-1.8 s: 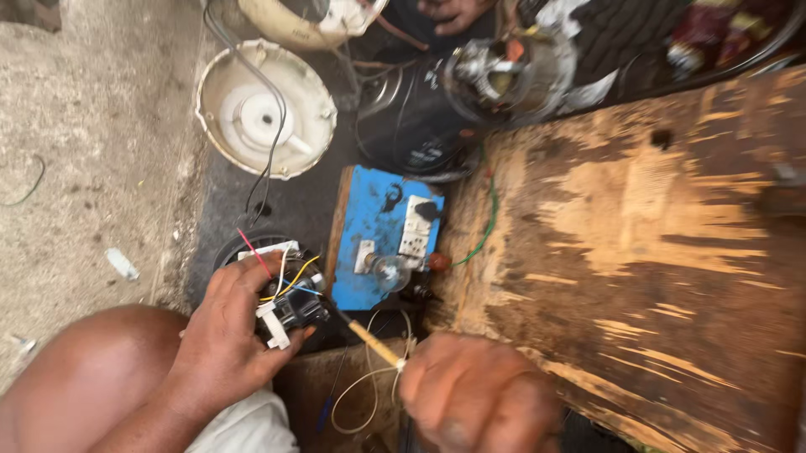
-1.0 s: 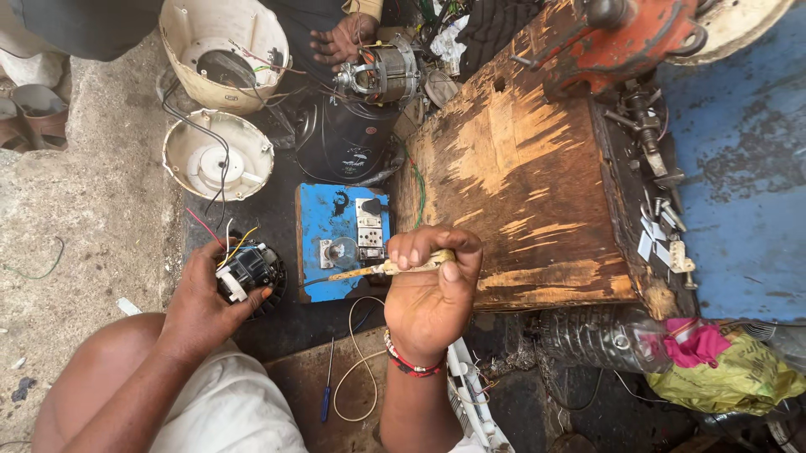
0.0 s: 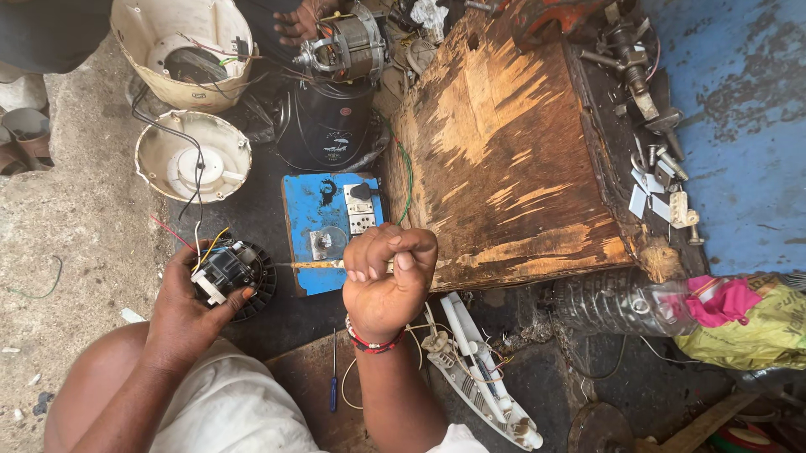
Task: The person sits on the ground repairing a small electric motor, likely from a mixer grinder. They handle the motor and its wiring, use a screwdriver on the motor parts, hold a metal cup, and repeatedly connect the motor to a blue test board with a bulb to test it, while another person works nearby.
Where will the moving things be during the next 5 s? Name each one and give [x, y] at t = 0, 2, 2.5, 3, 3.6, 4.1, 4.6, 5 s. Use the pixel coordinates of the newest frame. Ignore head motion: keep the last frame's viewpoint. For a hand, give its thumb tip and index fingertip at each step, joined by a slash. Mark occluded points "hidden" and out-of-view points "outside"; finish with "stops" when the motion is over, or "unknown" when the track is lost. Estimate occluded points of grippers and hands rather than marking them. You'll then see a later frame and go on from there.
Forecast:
screwdriver with pale yellow handle: [338, 264] [368, 420] stops
hollow metal cylinder: hidden [403, 418] [383, 349] [296, 286] [318, 272] [276, 280] [301, 266] [310, 267]
right hand: [402, 255]/[395, 246] [393, 429]/[410, 408] [375, 377]/[370, 340] [284, 302]/[299, 282] [287, 288]/[300, 278] [281, 285]/[298, 275] [283, 279]/[303, 264] [287, 281]/[300, 267]

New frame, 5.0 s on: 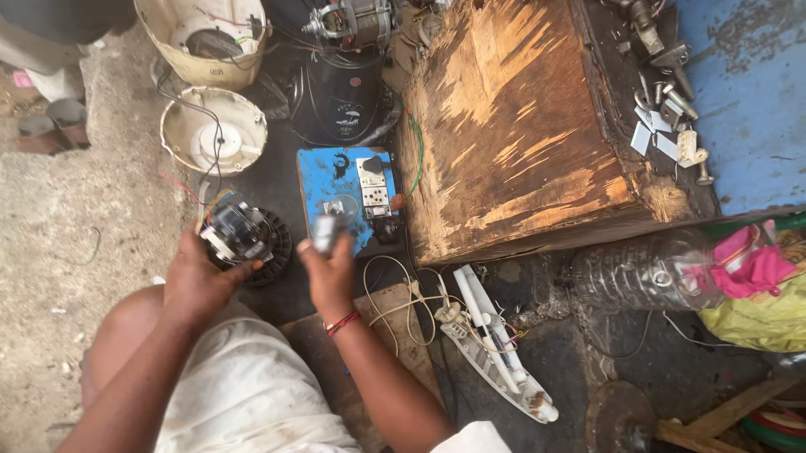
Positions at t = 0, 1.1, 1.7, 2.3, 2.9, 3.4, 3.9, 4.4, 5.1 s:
hollow metal cylinder: [325, 233] [338, 227] [290, 247] [322, 241] [305, 244] [296, 242] [322, 236] [315, 243] [332, 274]
left hand: [256, 268]/[198, 217] [257, 266]/[202, 217] [257, 266]/[204, 216] [258, 264]/[211, 221] [259, 263]/[212, 221] [257, 264]/[210, 218] [256, 265]/[207, 221] [255, 265]/[204, 220] [272, 247]/[203, 223]
right hand: [303, 245]/[316, 233] [313, 247]/[329, 232] [284, 255]/[310, 231] [298, 251]/[320, 225] [295, 254]/[317, 229] [289, 256]/[307, 242] [302, 250]/[316, 247] [298, 252]/[311, 242] [314, 287]/[327, 281]

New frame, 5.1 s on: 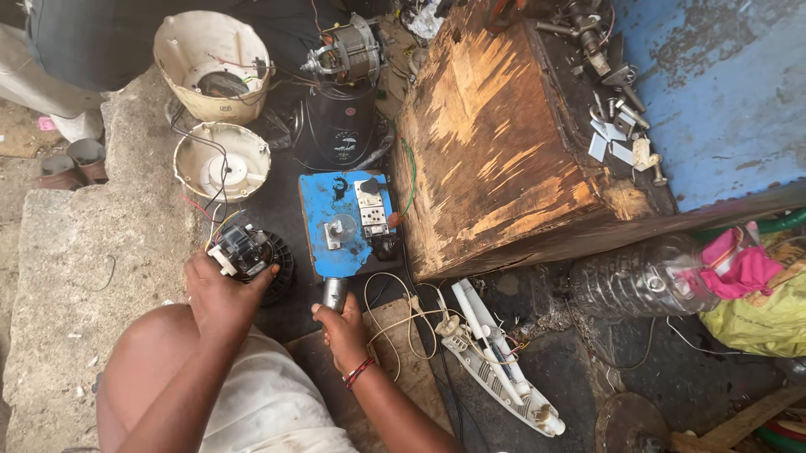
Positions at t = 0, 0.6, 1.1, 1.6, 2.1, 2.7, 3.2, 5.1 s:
hollow metal cylinder: [334, 294] [335, 292] [322, 275] [335, 247] [341, 252] [311, 258] [326, 259] [371, 345]
left hand: [275, 269]/[211, 249] [272, 266]/[212, 241] [256, 282]/[219, 222] [249, 277]/[229, 227] [246, 280]/[225, 233] stops
right hand: [316, 307]/[329, 301] [318, 303]/[328, 295] [305, 290]/[315, 273] [313, 261]/[326, 248] [302, 265]/[317, 253] [291, 269]/[306, 261] [300, 268]/[312, 258] [361, 361]/[375, 341]

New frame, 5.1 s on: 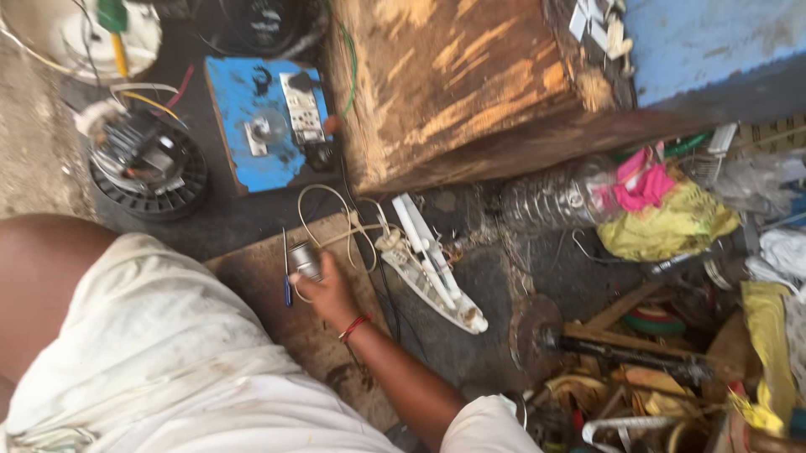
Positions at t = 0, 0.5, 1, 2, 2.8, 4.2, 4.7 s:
small electric motor with white gear and coloured wires: [136, 148] [136, 148] [136, 148] [153, 146] [168, 170] [208, 195] [214, 201]
hollow metal cylinder: [306, 260] [353, 279] [356, 270] hidden hidden hidden hidden
green and yellow screwdriver: [113, 23] [113, 23] [113, 23] [140, 34] outside [246, 99] [233, 89]
right hand: [295, 277]/[310, 257] [343, 291]/[361, 267] [348, 270]/[367, 259] [158, 46]/[153, 10] outside/[202, 10] [268, 88]/[290, 92] unknown

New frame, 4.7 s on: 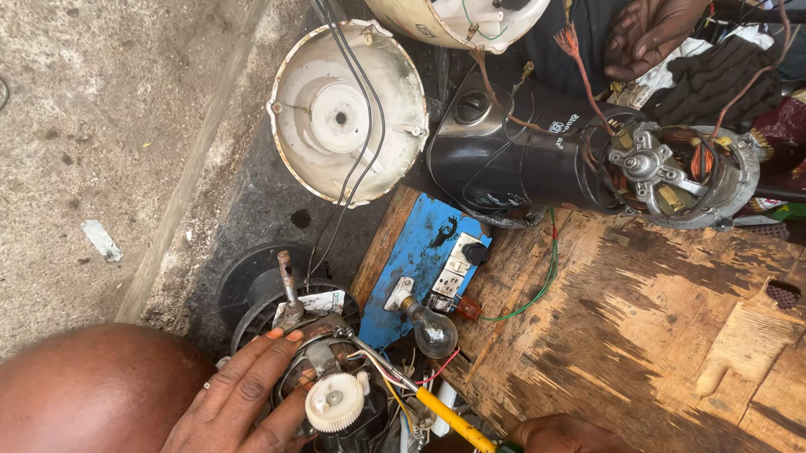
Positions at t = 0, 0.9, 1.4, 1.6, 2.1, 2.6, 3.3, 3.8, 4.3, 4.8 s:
small electric motor with white gear and coloured wires: [330, 388] [341, 371] [342, 373] [344, 378] [346, 375] [346, 372] [346, 373] [349, 372] [347, 370] [340, 361]
green and yellow screwdriver: [492, 443] [497, 431] [503, 430] [507, 432] [502, 429] [509, 413] [507, 420] [506, 427] [501, 410] [490, 396]
left hand: [306, 427]/[304, 378] [308, 420]/[312, 366] [311, 421]/[317, 365] [312, 418]/[316, 370] [307, 415]/[315, 365] [313, 419]/[320, 366] [314, 418]/[320, 365] [317, 420]/[322, 364] [317, 419]/[321, 361] [315, 403]/[312, 344]

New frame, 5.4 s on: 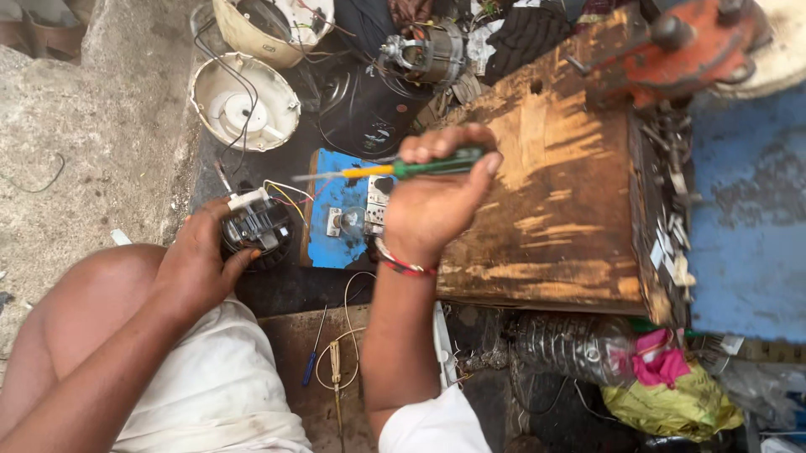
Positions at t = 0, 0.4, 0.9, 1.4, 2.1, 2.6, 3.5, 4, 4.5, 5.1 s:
small electric motor with white gear and coloured wires: [256, 221] [257, 222] [258, 219] [259, 219] [262, 216] [262, 220] [257, 234] [245, 256] [238, 268] [238, 273]
green and yellow screwdriver: [393, 170] [373, 234] [361, 219] [355, 220] [344, 218] [342, 216] [349, 228] [353, 246] [354, 290] [348, 297]
left hand: [254, 254]/[230, 204] [255, 250]/[230, 201] [257, 250]/[232, 200] [259, 251]/[233, 199] [261, 250]/[235, 200] [261, 252]/[238, 202] [253, 272]/[231, 224] [249, 293]/[222, 238] [235, 303]/[210, 236] [232, 313]/[211, 242]
right hand: [492, 166]/[464, 143] [446, 214]/[433, 200] [424, 199]/[416, 186] [419, 198]/[409, 188] [412, 195]/[391, 179] [410, 189]/[396, 183] [434, 234]/[412, 237] [424, 257]/[414, 271] [358, 306]/[380, 320] [370, 311]/[373, 311]

